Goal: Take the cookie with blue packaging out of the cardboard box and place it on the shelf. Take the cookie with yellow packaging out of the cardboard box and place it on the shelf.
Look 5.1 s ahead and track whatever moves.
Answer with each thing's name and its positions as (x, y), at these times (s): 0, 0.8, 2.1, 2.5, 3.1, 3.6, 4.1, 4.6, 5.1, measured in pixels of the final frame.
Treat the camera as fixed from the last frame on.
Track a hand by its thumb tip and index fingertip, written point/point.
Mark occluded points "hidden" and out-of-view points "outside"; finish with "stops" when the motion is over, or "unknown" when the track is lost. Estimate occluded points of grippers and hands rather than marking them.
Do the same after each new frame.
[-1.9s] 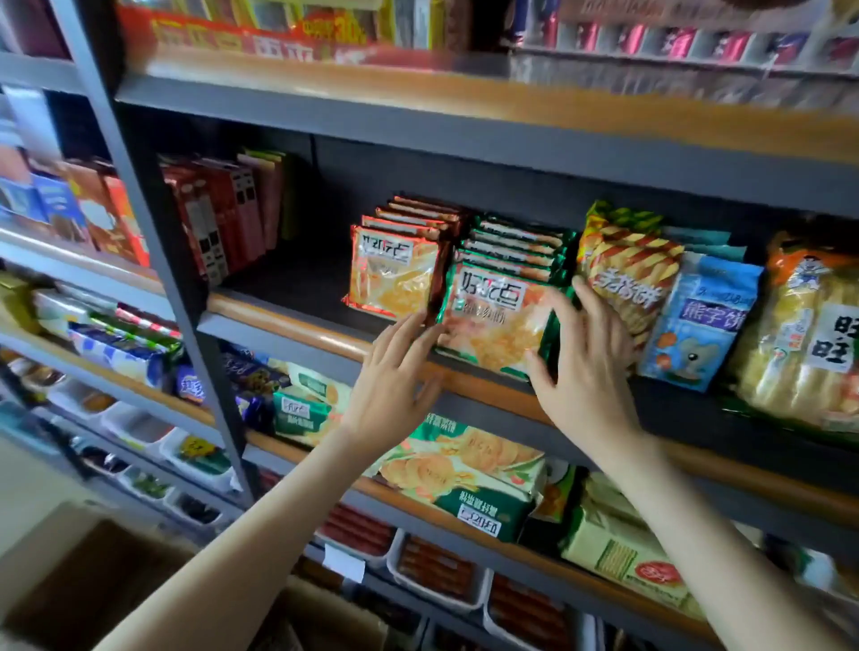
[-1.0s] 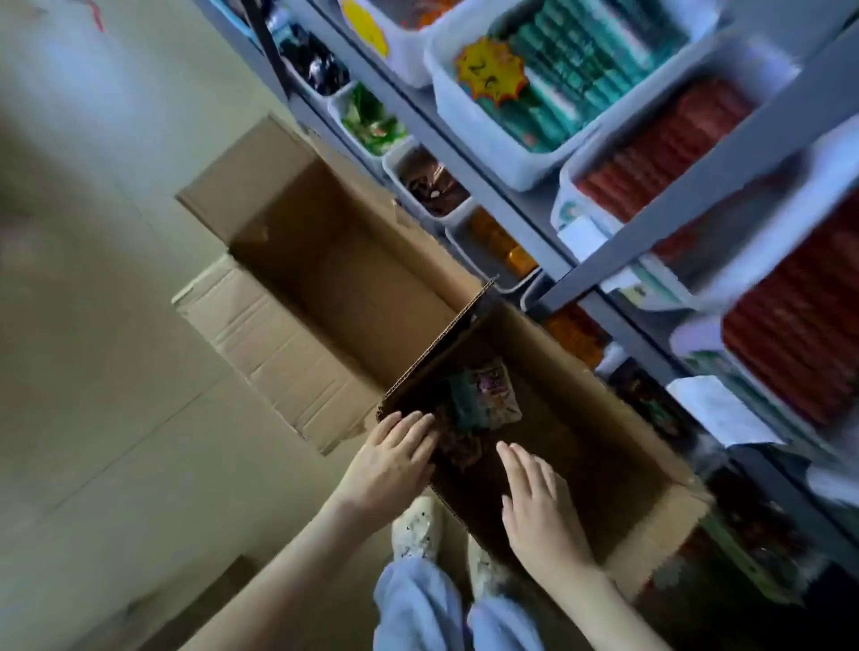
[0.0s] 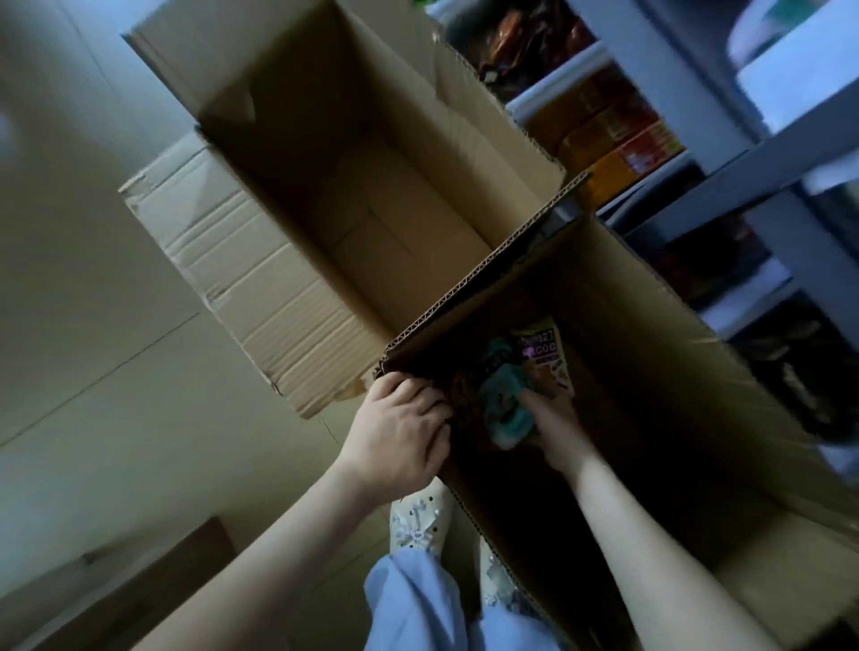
yellow and red striped cookie pack: (466, 403) (466, 403) (466, 403) (466, 403) (466, 403) (466, 403) (466, 403) (466, 403) (416, 433)
open brown cardboard box: (604, 436) (607, 471) (607, 471) (607, 471) (607, 471) (607, 471) (607, 471) (535, 499) (459, 436)

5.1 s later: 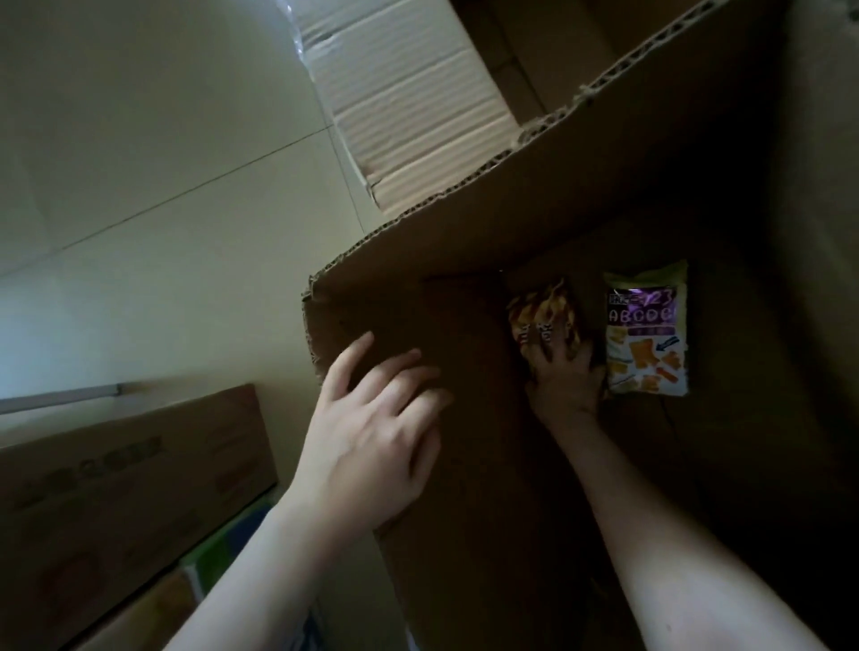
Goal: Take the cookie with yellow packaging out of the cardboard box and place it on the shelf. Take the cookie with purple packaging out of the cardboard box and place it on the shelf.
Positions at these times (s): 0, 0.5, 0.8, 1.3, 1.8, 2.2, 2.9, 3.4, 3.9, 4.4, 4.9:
yellow and red striped cookie pack: (545, 326) (645, 395) hidden hidden hidden hidden hidden hidden hidden hidden hidden
open brown cardboard box: (604, 349) (734, 437) (801, 434) (801, 434) (801, 434) (801, 434) (801, 434) (801, 434) (801, 434) (706, 459) (622, 420)
left hand: (429, 413)/(440, 393) (505, 462)/(483, 427) outside unknown
right hand: (523, 380)/(531, 325) (628, 509)/(687, 351) unknown

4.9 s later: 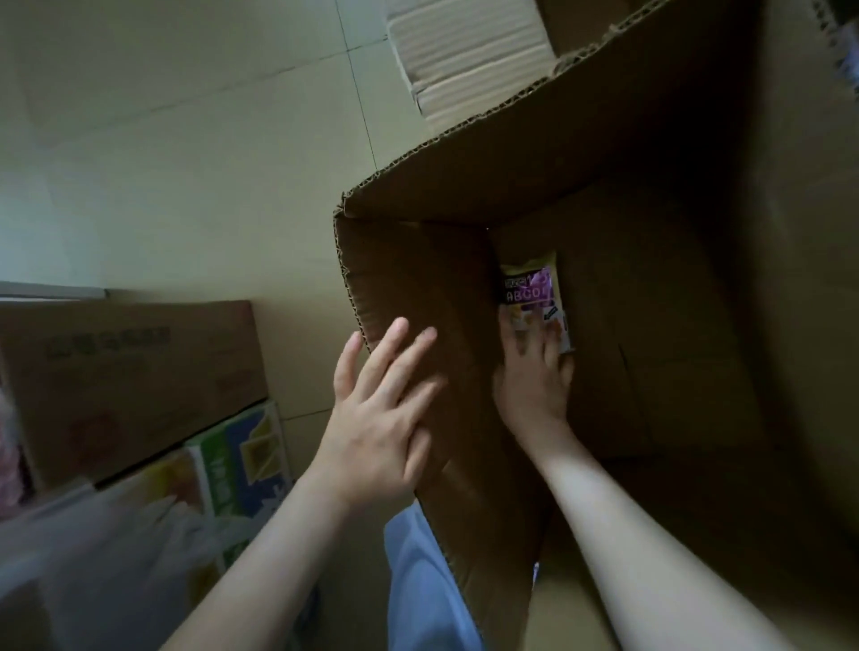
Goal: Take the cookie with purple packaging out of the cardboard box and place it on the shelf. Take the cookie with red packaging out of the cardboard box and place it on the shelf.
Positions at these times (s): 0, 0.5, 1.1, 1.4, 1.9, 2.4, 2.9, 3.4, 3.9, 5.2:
purple and white alphabet cookie pack: (534, 303) (547, 301) (557, 291) (585, 311) (845, 425) hidden hidden hidden hidden hidden
open brown cardboard box: (604, 336) (506, 322) (632, 317) (671, 324) outside stops
left hand: (428, 425)/(444, 378) (403, 396)/(408, 375) (476, 380)/(482, 370) (511, 369)/(511, 360) (818, 370)/(740, 295) unknown
right hand: (500, 367)/(508, 301) (530, 331)/(536, 274) (528, 325)/(546, 294) (555, 336)/(587, 288) outside unknown

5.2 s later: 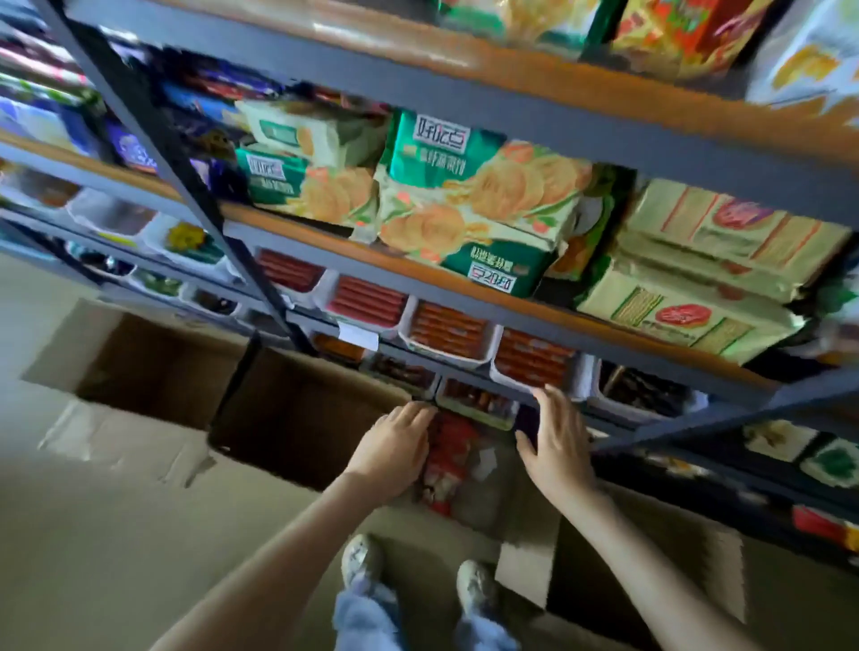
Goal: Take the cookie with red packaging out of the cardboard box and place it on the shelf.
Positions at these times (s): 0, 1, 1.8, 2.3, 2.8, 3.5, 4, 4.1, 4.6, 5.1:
red Wangzai cookie bag: hidden (445, 453) (403, 448) (188, 284) outside outside outside outside outside outside
red Wangzai cookie bag: (443, 481) (439, 479) (404, 484) (111, 356) outside outside outside outside outside outside
left hand: (428, 436)/(433, 415) (418, 522)/(415, 498) (439, 483)/(396, 420) (189, 359)/(195, 330) outside outside outside outside outside outside
right hand: (515, 439)/(531, 393) (448, 472)/(448, 464) (436, 449)/(426, 441) (285, 318)/(268, 269) outside outside outside outside outside outside

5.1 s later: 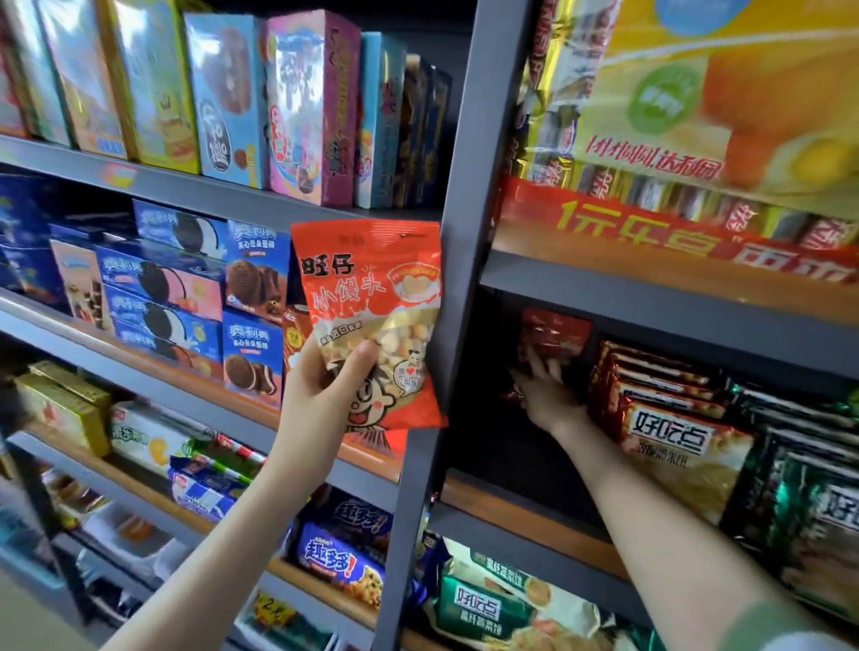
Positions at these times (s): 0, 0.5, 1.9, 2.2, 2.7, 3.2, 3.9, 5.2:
red Wangzai cookie bag: (550, 349) (567, 342) (567, 328) hidden hidden hidden hidden hidden
red Wangzai cookie bag: (372, 326) (419, 360) (534, 380) (549, 350) stops
left hand: (366, 341)/(371, 338) (412, 383)/(414, 381) (457, 381)/(488, 353) (459, 379)/(488, 355) (459, 373)/(491, 359) (475, 456)/(514, 404) outside outside
right hand: (537, 397)/(510, 358) (513, 375)/(518, 315) (502, 391)/(518, 359) (532, 385)/(536, 327) (542, 404)/(524, 345) (577, 485)/(559, 418) outside outside

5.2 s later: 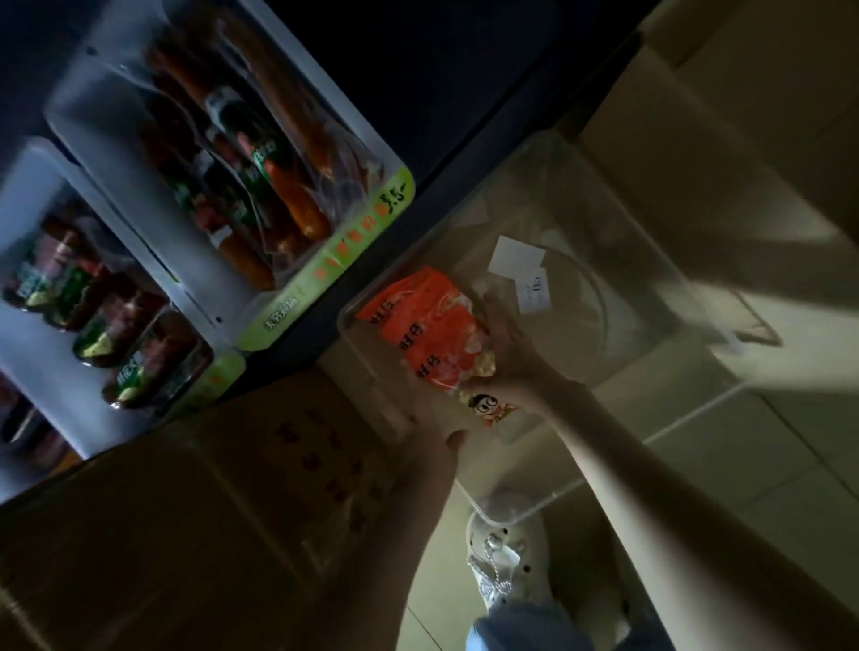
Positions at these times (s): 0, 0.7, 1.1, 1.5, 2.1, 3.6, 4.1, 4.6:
red Wangzai cookie bag: (463, 369) (527, 416) hidden hidden hidden hidden hidden hidden
red Wangzai cookie bag: (429, 329) (495, 378) hidden hidden hidden hidden hidden hidden
red Wangzai cookie bag: (399, 302) (441, 360) hidden hidden hidden hidden hidden hidden
left hand: (467, 429)/(399, 386) (532, 431)/(396, 339) unknown
right hand: (452, 391)/(483, 295) (565, 380)/(551, 371) unknown

